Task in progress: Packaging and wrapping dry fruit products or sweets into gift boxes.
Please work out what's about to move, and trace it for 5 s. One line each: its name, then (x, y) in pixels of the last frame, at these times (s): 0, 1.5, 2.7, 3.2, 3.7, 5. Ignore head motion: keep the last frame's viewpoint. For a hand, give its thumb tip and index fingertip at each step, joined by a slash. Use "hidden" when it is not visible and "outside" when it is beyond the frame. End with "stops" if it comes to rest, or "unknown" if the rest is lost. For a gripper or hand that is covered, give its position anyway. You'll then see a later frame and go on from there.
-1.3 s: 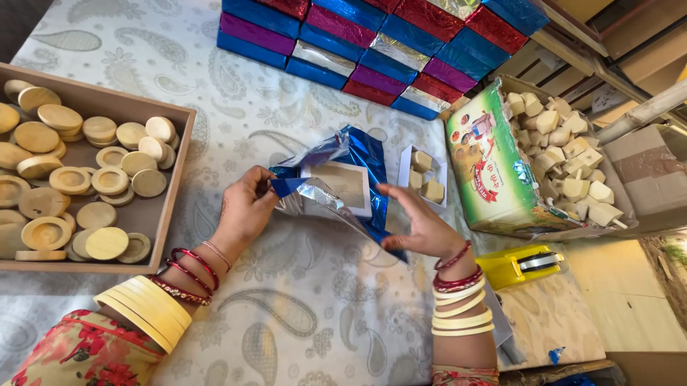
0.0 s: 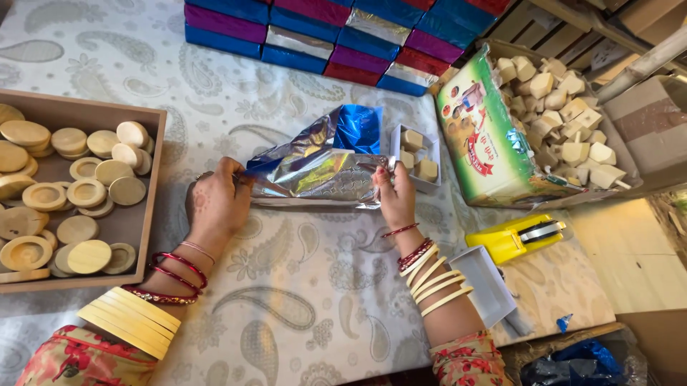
blue and silver foil wrapping sheet: (320, 166) (321, 200) (330, 197) (333, 206) (334, 222) (327, 233)
white gift box with beige panel: hidden hidden (325, 194) (332, 212) (326, 210) hidden
left hand: (250, 178)/(239, 171) (329, 249)/(344, 223) (336, 263)/(351, 224) (337, 245)/(343, 221) (323, 219)/(318, 197) (269, 213)/(277, 205)

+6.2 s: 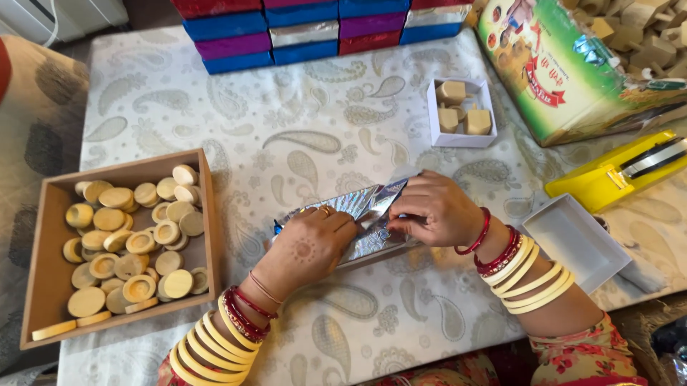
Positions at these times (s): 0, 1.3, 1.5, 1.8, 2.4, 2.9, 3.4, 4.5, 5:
blue and silver foil wrapping sheet: (349, 220) (343, 197) (339, 191) (347, 190) (354, 193) (334, 193) stops
left hand: (348, 240)/(354, 232) (342, 241)/(340, 231) (341, 233)/(348, 211) (344, 230)/(347, 219) (346, 235)/(351, 219) (335, 228)/(343, 219) (330, 226)/(344, 196) (334, 228)/(347, 202) (335, 225)/(344, 204)
right hand: (389, 232)/(395, 219) (387, 232)/(378, 210) (385, 213)/(381, 192) (433, 147)/(413, 125) (415, 152)/(411, 145) (378, 195)/(355, 183) (408, 185)/(398, 186) (416, 165)/(403, 135) (414, 164)/(401, 156)

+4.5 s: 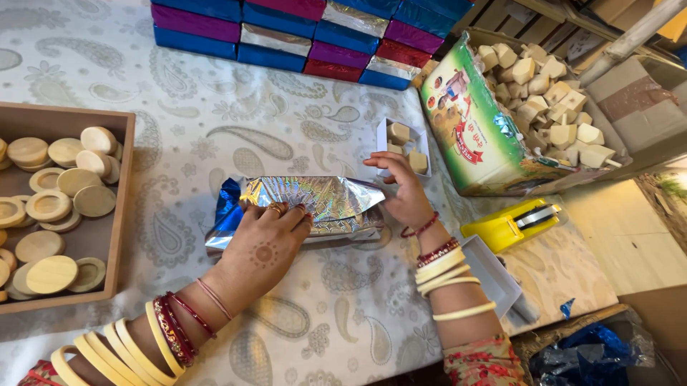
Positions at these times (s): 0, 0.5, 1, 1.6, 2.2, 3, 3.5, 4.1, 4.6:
empty white box lid: (488, 279) (488, 279) (488, 279) (451, 205) (439, 156) stops
left hand: (288, 244)/(305, 219) (289, 241)/(302, 221) (301, 245)/(304, 222) (313, 240)/(315, 223) (317, 238)/(320, 220) (317, 239)/(319, 220) (317, 242)/(319, 226) stops
right hand: (371, 195)/(365, 166) (377, 193)/(367, 183) (462, 240)/(474, 225) (446, 234)/(453, 215) (490, 186)/(506, 175) (528, 234)/(529, 221) (527, 226)/(535, 223) (553, 221)/(556, 216) (529, 232)/(526, 222)

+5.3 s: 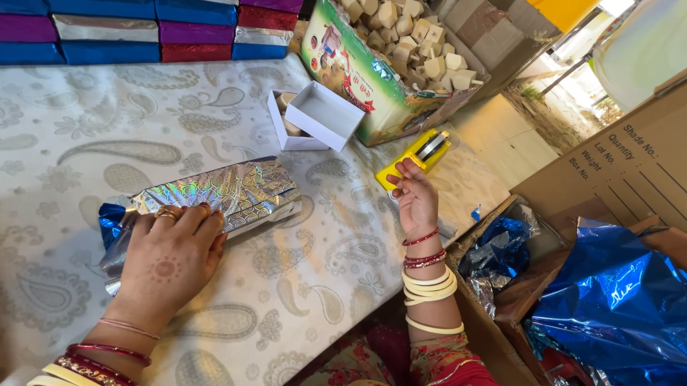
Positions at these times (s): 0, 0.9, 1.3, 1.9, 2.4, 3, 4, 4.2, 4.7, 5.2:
blue and silver foil wrapping sheet: (204, 207) (200, 210) (192, 211) (195, 201) (199, 202) (205, 209) (215, 202) (223, 200) (227, 202) (218, 190)
left hand: (221, 238)/(218, 217) (220, 236)/(215, 206) (227, 239)/(231, 201) (230, 232)/(226, 197) (234, 232)/(238, 202) (249, 243)/(239, 217) (240, 231)/(233, 207) (248, 236)/(224, 226) (242, 245)/(228, 228) (214, 247)/(211, 221)
right hand: (406, 180)/(404, 162) (300, 191)/(284, 165) (270, 201)/(239, 173) (262, 186)/(246, 165) (274, 197)/(242, 168) (274, 200)/(237, 160) (305, 186)/(294, 185) (289, 168)/(282, 156) (276, 198)/(247, 158) (275, 202)/(247, 172)

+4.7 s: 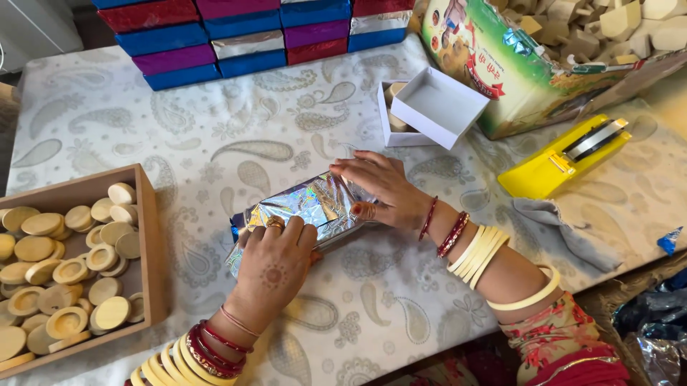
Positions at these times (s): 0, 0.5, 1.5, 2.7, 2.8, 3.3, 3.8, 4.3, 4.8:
blue and silver foil wrapping sheet: (306, 214) (300, 202) (303, 178) (304, 178) (305, 180) (307, 180) (302, 183) (298, 178) (306, 173)
left hand: (316, 257)/(303, 240) (288, 257)/(288, 233) (313, 228)/(299, 219) (315, 232)/(307, 224) (314, 231)/(307, 222) (320, 233)/(313, 214) (319, 250)/(315, 217) (327, 254)/(320, 218) (300, 222)/(296, 198)
right hand: (350, 217)/(332, 169) (357, 215)/(330, 185) (578, 147)/(582, 167) (552, 167)/(613, 168) (550, 169)/(617, 171) (544, 181)/(605, 184) (343, 200)/(329, 153) (318, 193)/(292, 145) (347, 214)/(336, 203)

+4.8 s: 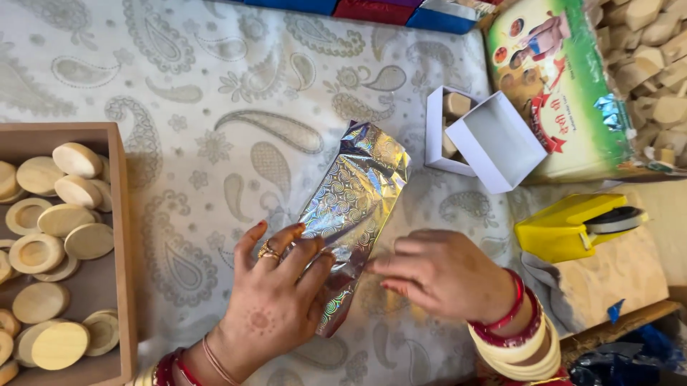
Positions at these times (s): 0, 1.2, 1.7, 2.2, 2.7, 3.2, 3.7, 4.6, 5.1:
blue and silver foil wrapping sheet: (346, 220) (360, 228) (351, 229) (345, 224) (344, 224) (342, 224) (341, 226) (338, 237) (336, 234)
left hand: (326, 286)/(329, 253) (344, 317)/(349, 301) (351, 329)/(358, 305) (350, 321)/(346, 296) (346, 318)/(348, 289) (347, 318)/(356, 278) (350, 327)/(348, 283) (337, 334)/(348, 296) (342, 340)/(347, 308)
right hand: (385, 286)/(374, 267) (402, 276)/(369, 217) (367, 260)/(353, 200) (350, 269)/(331, 207) (365, 279)/(347, 202) (383, 266)/(356, 183) (412, 285)/(366, 265) (379, 279)/(349, 253) (367, 250)/(383, 236)

